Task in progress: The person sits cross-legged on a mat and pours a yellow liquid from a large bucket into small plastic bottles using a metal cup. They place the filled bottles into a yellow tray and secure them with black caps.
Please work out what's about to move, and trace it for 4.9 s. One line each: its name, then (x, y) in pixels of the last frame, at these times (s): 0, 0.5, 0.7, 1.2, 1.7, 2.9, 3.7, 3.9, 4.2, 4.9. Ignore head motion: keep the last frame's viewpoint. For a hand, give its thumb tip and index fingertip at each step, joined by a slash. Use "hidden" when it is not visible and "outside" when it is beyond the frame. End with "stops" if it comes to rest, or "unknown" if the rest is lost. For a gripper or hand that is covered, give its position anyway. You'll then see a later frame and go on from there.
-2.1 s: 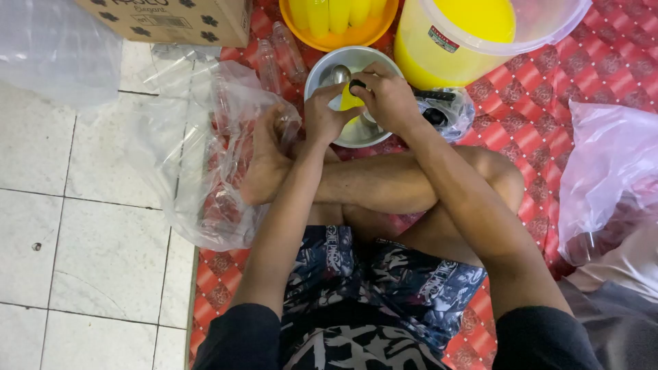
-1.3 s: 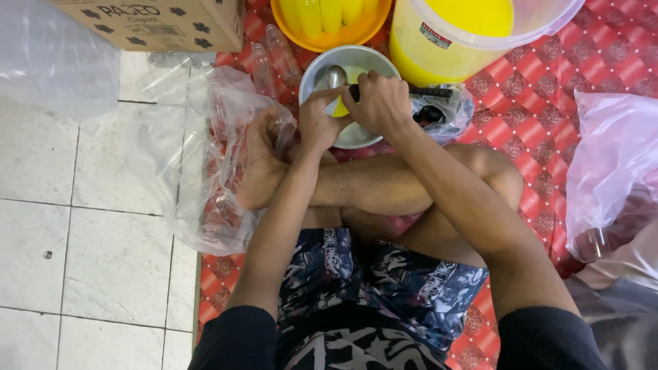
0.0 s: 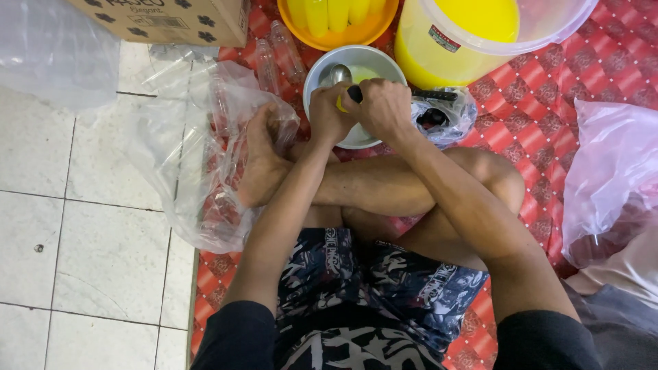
black-capped bottle of yellow liquid: (344, 103) (349, 106) (355, 104) (358, 103) (356, 102) (300, 17) (324, 16) (320, 13) (318, 12) (323, 16)
left hand: (360, 99)/(359, 92) (367, 108)/(355, 107) (369, 104)/(360, 100) (365, 96)/(356, 91) (374, 97)/(360, 91) outside (337, 19)/outside (333, 18)/outside (331, 6)/outside (337, 29)/(318, 20)
right hand: (341, 97)/(368, 101) (350, 95)/(369, 102) (357, 87)/(376, 103) (357, 84)/(377, 101) (374, 54)/(387, 86) outside/(473, 13) outside/(470, 14) outside/(475, 15) stops

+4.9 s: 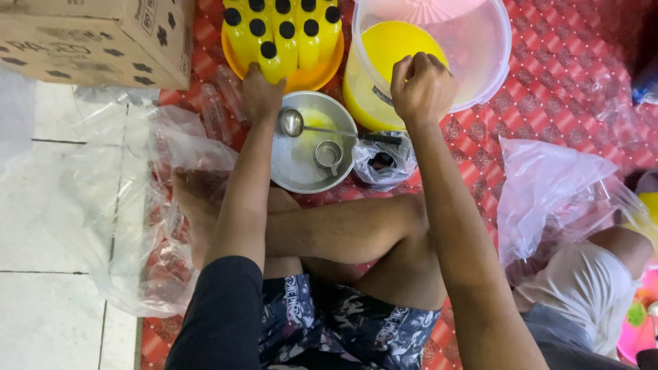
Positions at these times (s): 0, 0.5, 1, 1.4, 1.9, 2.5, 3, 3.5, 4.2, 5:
black-capped bottle of yellow liquid: (271, 66) (263, 61) (248, 52) (235, 43) (246, 55) (248, 55) (249, 48) (246, 50) (246, 70) (246, 70)
left hand: (286, 78)/(266, 69) (278, 62)/(253, 52) (267, 66)/(242, 52) (253, 56)/(232, 40) (264, 67)/(243, 50) (264, 71)/(231, 47) (268, 58)/(218, 14) (264, 65)/(228, 23) (231, 146)/(209, 129) (236, 130)/(196, 121)
right hand: (409, 58)/(412, 83) (410, 57)/(410, 81) (411, 54)/(411, 79) (410, 56)/(410, 78) (409, 56)/(412, 80) (411, 58)/(411, 82) (408, 58)/(410, 84) (404, 60)/(408, 85) (419, 66)/(414, 78) (335, 146)/(342, 133)

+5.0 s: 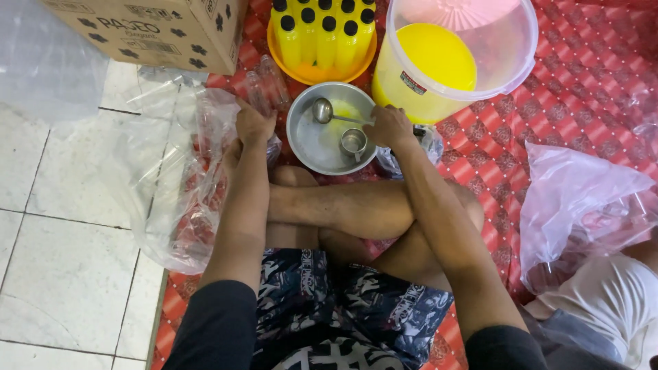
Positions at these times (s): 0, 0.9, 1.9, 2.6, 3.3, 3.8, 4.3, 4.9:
small metal cup: (354, 141) (353, 131) (357, 123) (352, 122) (374, 68) (455, 30) (452, 47) (448, 65)
clear uncapped plastic bottle: (256, 94) (266, 83) (274, 86) (281, 87) (302, 83) (312, 91) (317, 97) (311, 96)
left hand: (274, 111)/(240, 99) (283, 99)/(258, 97) (288, 101)/(264, 95) (297, 109)/(270, 96) (313, 116)/(291, 93) (319, 122)/(299, 96) (321, 124)/(306, 107) (319, 122)/(304, 107)
right hand: (364, 127)/(371, 117) (354, 144)/(357, 119) (358, 113)/(364, 107) (355, 118)/(359, 108) (385, 75)/(387, 71) (460, 32)/(474, 24) (444, 79)/(449, 71) (436, 70)/(439, 63)

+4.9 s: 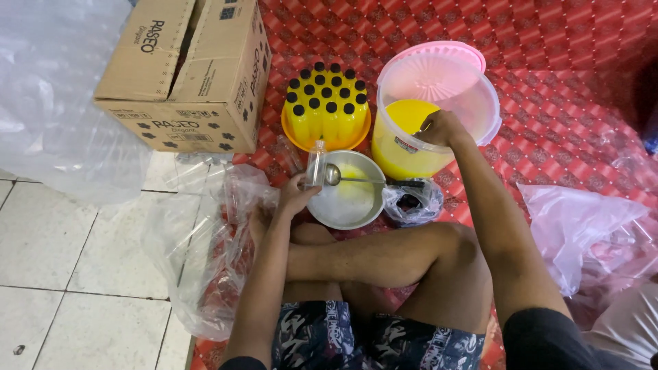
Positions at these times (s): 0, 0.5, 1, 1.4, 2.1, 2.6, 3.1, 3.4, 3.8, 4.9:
small metal cup: (427, 131) (424, 100) (411, 138) (410, 141) (392, 144) (368, 162) (360, 167) (357, 170) stops
clear uncapped plastic bottle: (315, 165) (309, 174) (302, 185) (301, 188) (342, 177) (330, 199) (339, 198) stops
left hand: (323, 187)/(309, 175) (320, 198)/(305, 185) (312, 210)/(300, 197) (311, 212)/(297, 199) (350, 207)/(332, 189) (344, 218)/(324, 191) (348, 218)/(335, 191) stops
right hand: (418, 135)/(420, 130) (442, 109)/(444, 101) (427, 150)/(428, 143) (419, 156)/(421, 154) (397, 157)/(390, 166) (374, 178)/(369, 187) (365, 186)/(363, 186) (363, 189)/(362, 188) (361, 191)/(360, 188) (370, 180)/(368, 191)

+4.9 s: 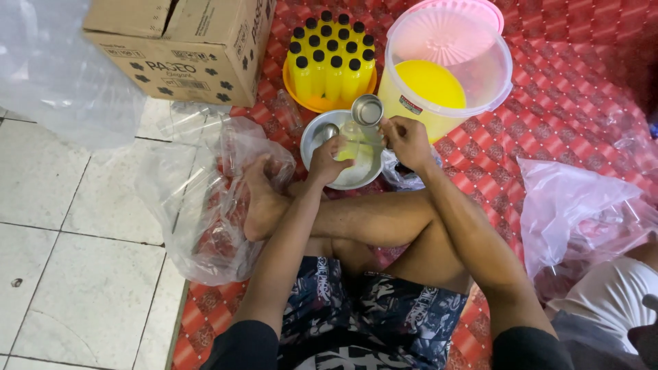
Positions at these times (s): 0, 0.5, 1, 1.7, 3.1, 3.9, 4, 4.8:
small metal cup: (367, 111) (477, 48) (451, 107) (437, 111) (400, 97) (388, 112) (387, 113) (379, 116)
right hand: (380, 120)/(377, 131) (478, 61)/(469, 71) (456, 100)/(464, 96) (444, 108)/(446, 103) (396, 112)/(392, 122) (378, 131)/(376, 136) (377, 131)/(376, 137) (375, 136)/(377, 148)

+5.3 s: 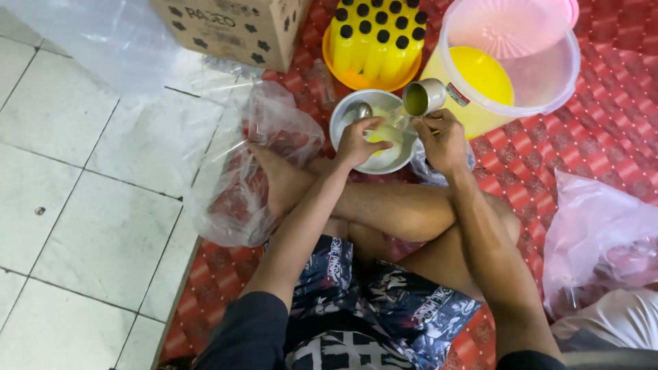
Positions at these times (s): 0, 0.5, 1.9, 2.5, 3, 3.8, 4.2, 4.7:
small metal cup: (424, 98) (423, 96) (433, 73) (471, 88) (445, 100) (473, 48) (412, 85) (407, 92)
right hand: (416, 121)/(416, 128) (416, 120)/(417, 125) (438, 91)/(429, 106) (472, 82)/(491, 81) (452, 87)/(459, 89) (506, 59)/(481, 78) (424, 94)/(419, 113) (411, 108)/(402, 117)

